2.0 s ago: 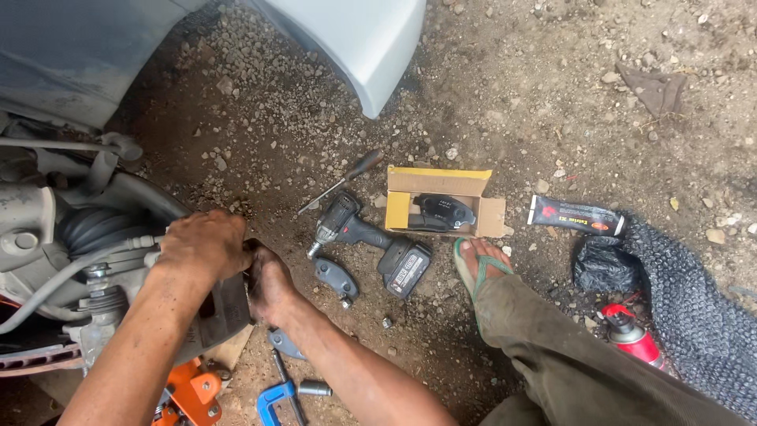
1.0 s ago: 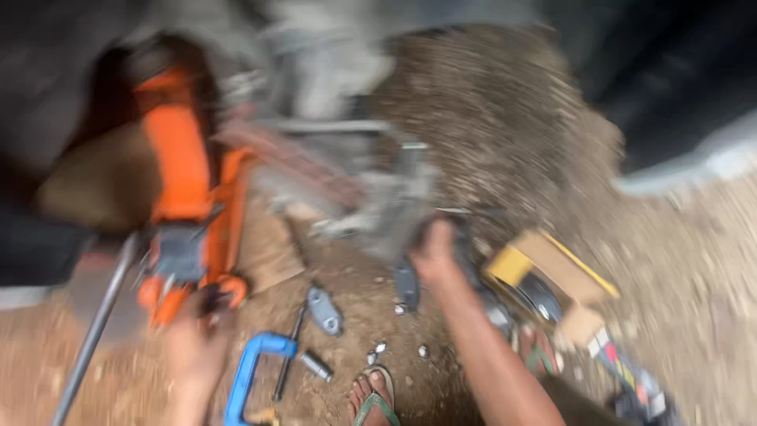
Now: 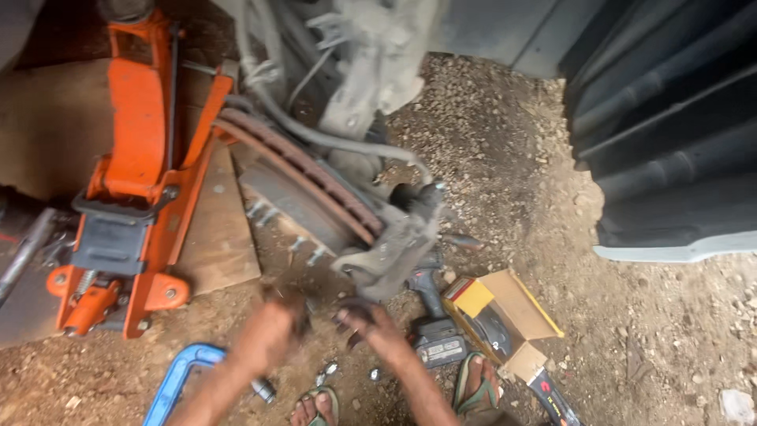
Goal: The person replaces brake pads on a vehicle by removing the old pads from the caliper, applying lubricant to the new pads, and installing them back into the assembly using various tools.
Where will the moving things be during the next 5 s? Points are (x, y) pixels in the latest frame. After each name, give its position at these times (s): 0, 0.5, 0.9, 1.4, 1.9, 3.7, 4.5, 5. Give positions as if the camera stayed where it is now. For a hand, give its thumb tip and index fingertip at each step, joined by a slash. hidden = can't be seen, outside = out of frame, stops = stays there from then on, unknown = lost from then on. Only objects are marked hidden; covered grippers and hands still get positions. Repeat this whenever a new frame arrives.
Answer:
left hand: (296, 332)/(300, 316) (380, 341)/(373, 314) (378, 222)/(355, 168) (394, 212)/(358, 171) (410, 217)/(370, 173) (177, 258)/(184, 222) (475, 176)/(436, 167) (308, 200)/(268, 152)
right hand: (343, 319)/(339, 315) (461, 227)/(454, 221) (429, 222)/(424, 216) (433, 222)/(419, 216) (426, 221)/(413, 203) (429, 223)/(412, 215) (419, 227)/(410, 219) (425, 225)/(412, 218)

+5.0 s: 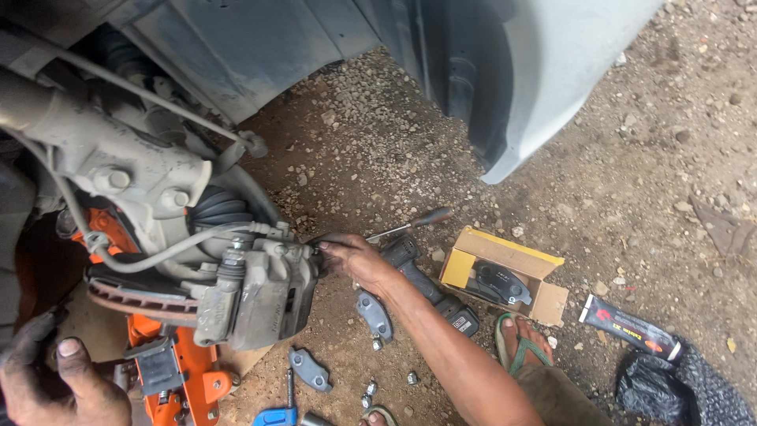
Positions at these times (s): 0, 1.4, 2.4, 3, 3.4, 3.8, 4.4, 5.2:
cordless impact wrench: (421, 282) (421, 282) (421, 282) (412, 288) (406, 293) (384, 311) (371, 206) (282, 166)
left hand: (71, 343)/(54, 321) (189, 348)/(158, 329) (202, 349)/(165, 330) (219, 354)/(198, 333) (196, 383)/(181, 362) (321, 367)/(323, 343) (283, 188)/(235, 124) (281, 157)/(239, 142)
right hand: (321, 251)/(313, 250) (329, 254)/(321, 253) (323, 253)/(317, 253) (403, 270)/(404, 245) (391, 298)/(395, 293) (368, 313)/(376, 295) (338, 218)/(355, 194) (297, 207)/(312, 173)

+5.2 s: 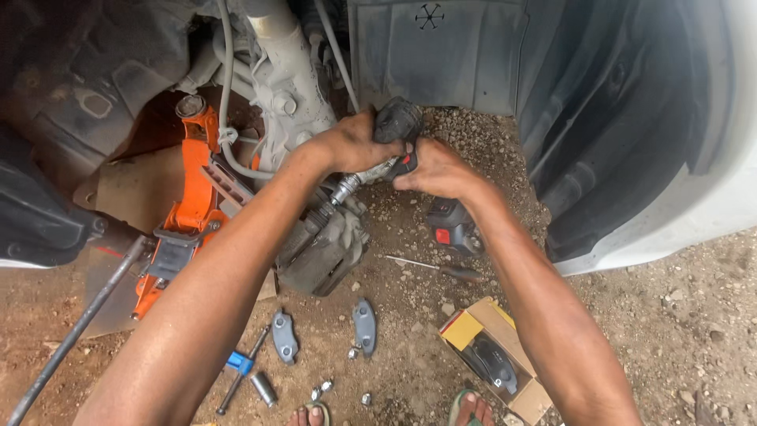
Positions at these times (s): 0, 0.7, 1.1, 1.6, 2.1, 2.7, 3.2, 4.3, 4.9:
cordless impact wrench: (412, 163) (405, 163) (407, 162) (407, 163) (442, 199) (427, 204) (424, 210) stops
left hand: (411, 156)/(376, 126) (407, 152)/(380, 128) (405, 155)/(377, 125) (402, 159)/(376, 128) (453, 193)/(422, 153) (431, 197)/(407, 174) (429, 215)/(405, 191) (419, 212)/(404, 178) (430, 207)/(411, 171)
right hand: (386, 198)/(408, 179) (389, 196)/(408, 178) (386, 196)/(403, 170) (383, 200)/(402, 174) (417, 227)/(434, 208) (411, 239)/(422, 230) (413, 238)/(423, 226) (408, 237)/(418, 219) (401, 232)/(422, 224)

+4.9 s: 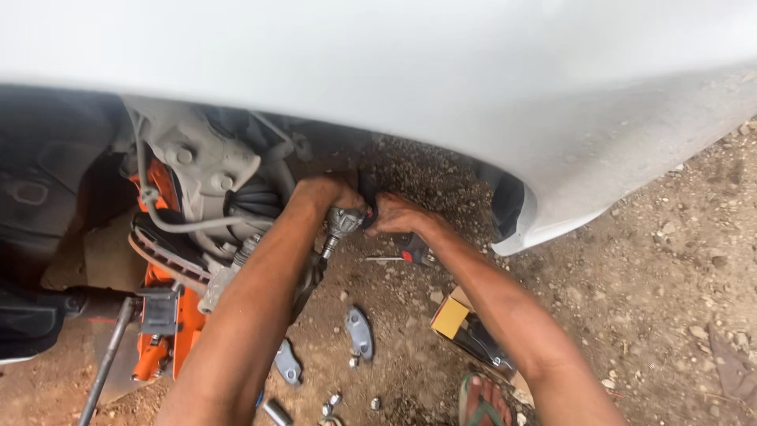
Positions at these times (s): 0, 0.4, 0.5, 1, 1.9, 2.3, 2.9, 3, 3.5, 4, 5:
cordless impact wrench: (361, 215) (339, 167) (329, 163) (316, 171) (316, 181) (319, 175) (319, 177) (321, 179) (321, 176) (340, 176) (361, 218)
left hand: (376, 209)/(355, 175) (357, 152)/(313, 132) (344, 156)/(305, 128) (331, 173)/(304, 115) (318, 158)/(302, 136) (326, 156)/(316, 128) (324, 158)/(313, 131) (323, 158)/(313, 131) (323, 157)/(314, 134) (310, 176)/(293, 170) (252, 273)/(240, 266)
right hand: (358, 239)/(380, 224) (342, 194)/(360, 164) (334, 194)/(351, 164) (326, 209)/(341, 182) (313, 226)/(338, 191) (322, 218)/(338, 193) (316, 219)/(332, 195) (317, 214)/(331, 193) (318, 214)/(329, 189) (336, 208)/(346, 175) (366, 244)/(377, 227)

